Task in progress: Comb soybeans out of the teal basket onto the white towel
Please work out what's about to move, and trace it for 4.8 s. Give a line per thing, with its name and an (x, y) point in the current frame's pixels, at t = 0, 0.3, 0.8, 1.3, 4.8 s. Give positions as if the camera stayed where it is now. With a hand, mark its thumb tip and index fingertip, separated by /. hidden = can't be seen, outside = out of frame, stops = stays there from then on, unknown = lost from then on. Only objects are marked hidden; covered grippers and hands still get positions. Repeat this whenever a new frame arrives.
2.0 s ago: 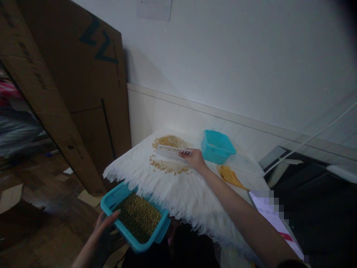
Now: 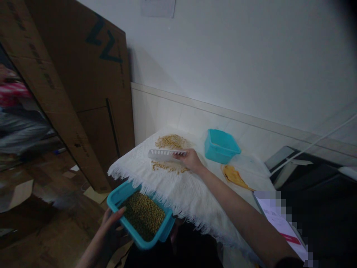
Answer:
white slotted plastic comb: (167, 156) (194, 153) (205, 167) (204, 169) (200, 180)
teal basket of beans: (141, 215) (143, 215) (153, 220) (159, 225) hidden
left hand: (133, 209)/(122, 200) (134, 208)/(124, 201) (144, 210)/(133, 203) (152, 217)/(140, 205) unknown
right hand: (169, 156)/(171, 155) (196, 156)/(199, 158) (208, 174)/(204, 177) (208, 176)/(206, 181) (204, 185)/(202, 187)

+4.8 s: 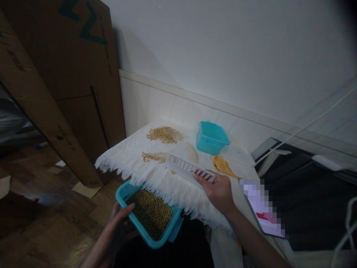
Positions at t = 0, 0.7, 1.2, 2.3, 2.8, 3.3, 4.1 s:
white slotted plastic comb: (190, 170) (188, 171) (181, 183) (197, 154) (199, 161) (199, 169) (198, 172)
right hand: (194, 175)/(192, 176) (191, 176)/(189, 174) (187, 184)/(184, 182) (198, 154)/(201, 156) (200, 164)/(201, 170) (204, 174)/(203, 175) (204, 178)/(202, 183)

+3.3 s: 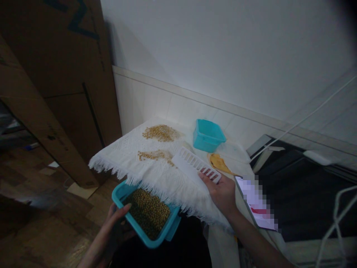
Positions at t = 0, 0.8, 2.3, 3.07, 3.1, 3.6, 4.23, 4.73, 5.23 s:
white slotted plastic comb: (196, 167) (194, 170) (190, 165) (183, 164) (183, 165) (174, 182) (172, 156) (172, 158) (168, 159)
teal basket of beans: hidden hidden (147, 213) (145, 212) (146, 212) (144, 211) (143, 210) (143, 210) (140, 209)
right hand: (200, 172)/(199, 173) (200, 176)/(198, 181) (194, 169)/(194, 172) (187, 168)/(186, 169) (186, 167)/(186, 169) (182, 182)/(181, 184) (175, 159)/(177, 162) (176, 161)/(176, 163) (171, 162)/(172, 163)

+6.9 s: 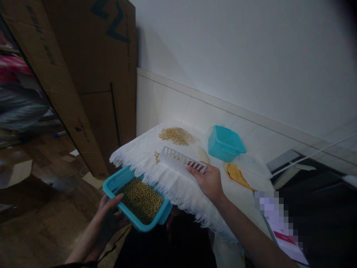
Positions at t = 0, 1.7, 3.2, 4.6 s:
white slotted plastic comb: (182, 162) (209, 165) (198, 166) (198, 170)
teal basket of beans: (138, 199) hidden (151, 208) (152, 209)
right hand: (185, 165)/(186, 169) (212, 169)/(212, 173) (203, 170)/(202, 170) (201, 176)/(200, 176)

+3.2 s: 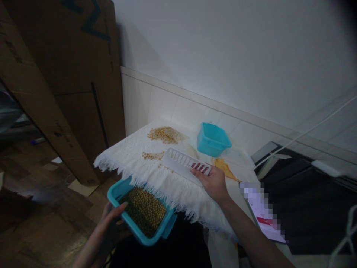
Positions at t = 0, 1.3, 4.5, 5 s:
white slotted plastic comb: (186, 164) (186, 167) (182, 167) (173, 167)
right hand: (190, 167)/(190, 168) (189, 173)/(188, 173) (184, 173)/(184, 174) (177, 172)/(177, 175)

